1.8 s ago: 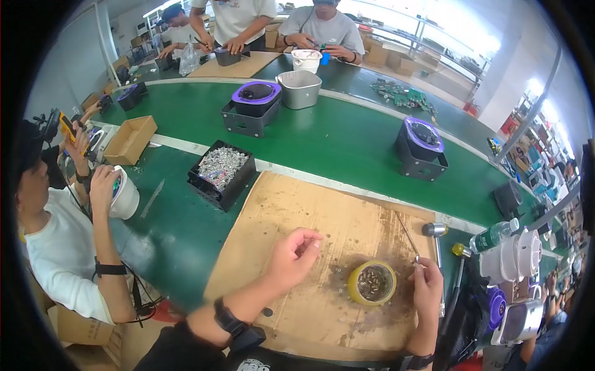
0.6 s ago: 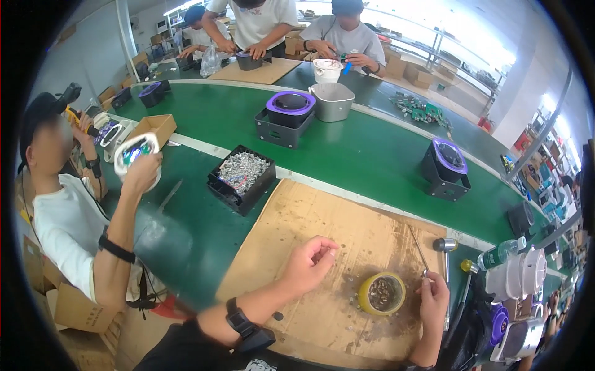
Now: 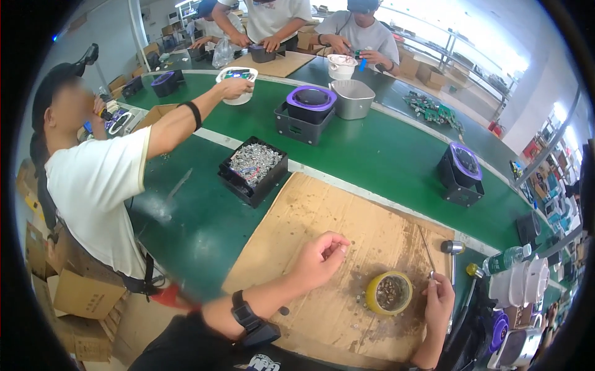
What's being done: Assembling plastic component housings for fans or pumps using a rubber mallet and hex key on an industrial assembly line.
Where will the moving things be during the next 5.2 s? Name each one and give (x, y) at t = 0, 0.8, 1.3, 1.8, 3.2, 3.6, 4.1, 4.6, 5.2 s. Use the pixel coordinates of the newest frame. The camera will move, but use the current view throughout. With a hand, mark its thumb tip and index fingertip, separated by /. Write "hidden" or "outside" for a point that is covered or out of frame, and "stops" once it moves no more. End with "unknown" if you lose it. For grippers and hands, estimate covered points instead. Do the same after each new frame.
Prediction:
left hand: (345, 249)/(347, 246) (343, 249)/(347, 245) (343, 249)/(345, 246) (343, 249)/(345, 246) (338, 249)/(341, 244) (337, 248)/(340, 244) (333, 246)/(336, 242) (330, 245)/(333, 241) (324, 243)/(329, 239)
right hand: (432, 282)/(432, 276) (431, 282)/(431, 275) (435, 283)/(440, 269) (437, 283)/(444, 267) (432, 281)/(434, 269) (430, 281)/(431, 271) (427, 281)/(428, 272) (425, 281)/(426, 272) (421, 280)/(422, 273)

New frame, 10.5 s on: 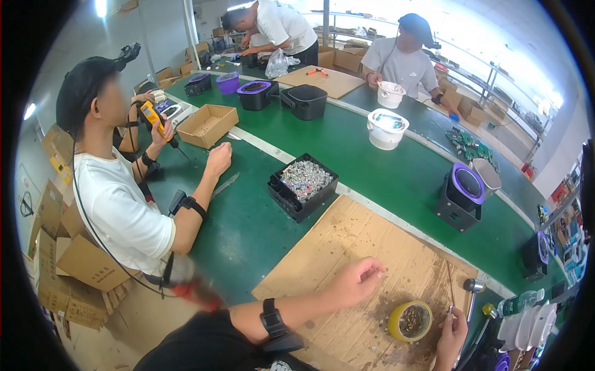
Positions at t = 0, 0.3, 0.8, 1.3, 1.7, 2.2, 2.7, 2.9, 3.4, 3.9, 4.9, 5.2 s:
white plastic fan motor housing: (390, 94) (390, 94) (390, 94) (390, 94) (390, 94) (390, 94) (390, 94) (372, 121) (372, 130) (381, 139) (371, 272) (366, 289)
flat metal pry tool: (451, 311) (450, 310) (450, 311) (450, 310) (450, 310) (449, 311) (446, 310) (455, 311) (454, 310) (469, 309) (461, 303) (459, 303)
left hand: (380, 274)/(382, 273) (379, 274)/(381, 273) (379, 273)/(381, 272) (379, 274)/(381, 273) (379, 274)/(380, 273) (378, 272)/(380, 270) (377, 168)/(365, 145) (366, 143)/(356, 120) (364, 140)/(354, 131) (376, 143)/(346, 120) (321, 299)/(319, 262) (328, 333)/(321, 287)
right hand: (449, 316)/(451, 310) (449, 316)/(450, 310) (449, 316)/(451, 309) (449, 316)/(450, 309) (448, 316)/(450, 310) (447, 316)/(448, 309) (444, 318)/(447, 310) (450, 321)/(455, 312) (449, 319)/(453, 312) (462, 318)/(467, 311) (456, 303)/(460, 302) (472, 299)/(476, 297)

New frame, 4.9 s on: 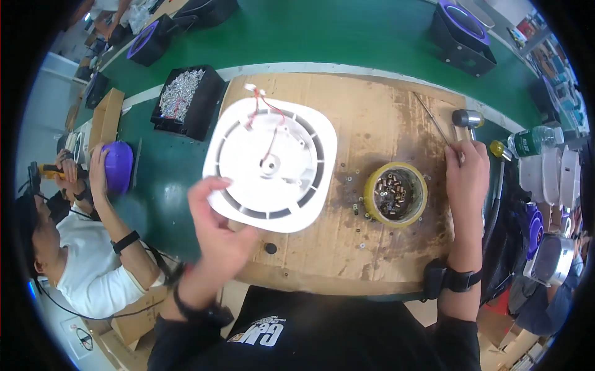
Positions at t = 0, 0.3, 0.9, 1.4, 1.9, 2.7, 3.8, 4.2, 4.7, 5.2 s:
white plastic fan motor housing: (271, 165) (277, 195) (285, 196) (285, 196) (285, 196) (285, 196) (285, 196) (285, 196) (285, 196) (265, 175)
long hex key: (431, 118) (440, 112) (267, 195) (298, 140) (256, 140) (286, 151) (238, 164) (307, 3) (292, 116) (292, 116)
metal mallet with rubber tips: (469, 122) (469, 122) (469, 122) (469, 122) (471, 120) hidden (501, 147) (474, 141) (480, 146) (481, 150)
left hand: (259, 218)/(222, 180) (290, 257)/(240, 209) (256, 189)/(270, 166) (290, 174)/(287, 160) (269, 163)/(264, 158) (290, 175)/(284, 174) (235, 193)/(237, 178) (305, 42)/(310, 38) (301, 102)/(287, 86) (282, 233)/(251, 193)
right hand: (452, 151)/(457, 148) (473, 145)/(477, 141) (341, 169)/(323, 164) (410, 94)/(405, 76) (477, 153)/(484, 148) (506, 79)/(495, 117) (508, 198)/(491, 214) (486, 175)/(486, 177) (485, 178)/(487, 174) (366, 227)/(384, 171)

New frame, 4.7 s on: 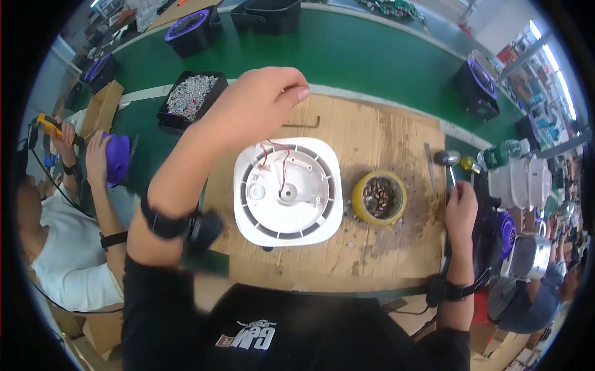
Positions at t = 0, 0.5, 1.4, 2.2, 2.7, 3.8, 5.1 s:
white plastic fan motor housing: (288, 192) (271, 178) (216, 119) (223, 119) (233, 127) (401, 198) (401, 198)
white plastic ring: hidden (321, 205) (420, 76) (452, 81) stops
white fan impeller: hidden hidden (248, 98) (367, 72) (398, 66) (459, 89) (459, 89)
long hex key: (302, 125) (302, 125) (302, 125) (302, 125) (302, 125) (310, 99) (421, 176)
metal mallet with rubber tips: (448, 160) (448, 160) (448, 160) (448, 160) hidden (442, 158) (464, 159)
left hand: (304, 117)/(292, 103) (283, 228)/(260, 189) (163, 117)/(210, 82) (220, 126)/(221, 102) (157, 146)/(213, 102) (304, 106)/(307, 101) (409, 175)/(410, 175)
right hand: (454, 188)/(456, 185) (357, 221)/(370, 176) (409, 90)/(422, 89) (336, 157)/(362, 80) (391, 93)/(391, 70) (443, 184)/(451, 177) (482, 208)/(476, 183)

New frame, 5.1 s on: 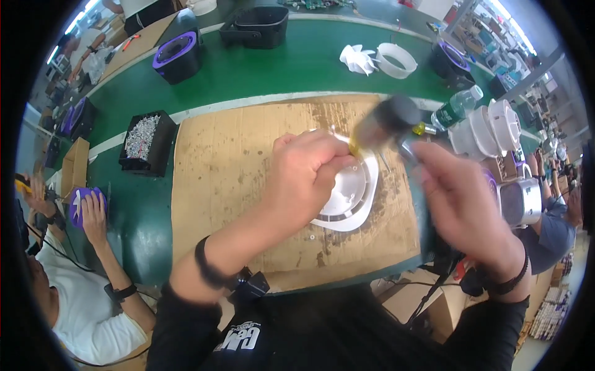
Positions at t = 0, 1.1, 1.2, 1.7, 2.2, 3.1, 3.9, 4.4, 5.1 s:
white plastic fan motor housing: (340, 185) (340, 185) (340, 185) (363, 118) (353, 55) (343, 64) stops
long hex key: (351, 154) (264, 127) (258, 151) (243, 148) stops
metal mallet with rubber tips: (386, 125) (417, 133) (411, 131) stops
flat metal pry tool: (384, 160) (384, 160) (384, 160) (384, 160) (384, 160) (384, 160) (384, 160) (362, 144) (129, 242)
purple plastic housing with black top: (88, 208) (88, 208) (88, 208) (88, 208) (88, 208) (88, 208) (123, 214) (126, 221) (177, 225)
left hand: (344, 156)/(345, 156) (246, 135)/(255, 125) (245, 158)/(255, 146) (303, 212)/(299, 170) (268, 163)/(268, 144) (194, 144)/(189, 133) (99, 204)/(94, 203) (101, 222)/(103, 212) (235, 240)/(198, 185)
right hand: (423, 169)/(410, 145) (430, 158)/(430, 140) (408, 174)/(408, 141) (410, 116)/(391, 116) (373, 63)/(366, 60) (402, 143)/(398, 144) (410, 139)/(409, 134) (385, 148)/(389, 147) (298, 184)/(285, 181)

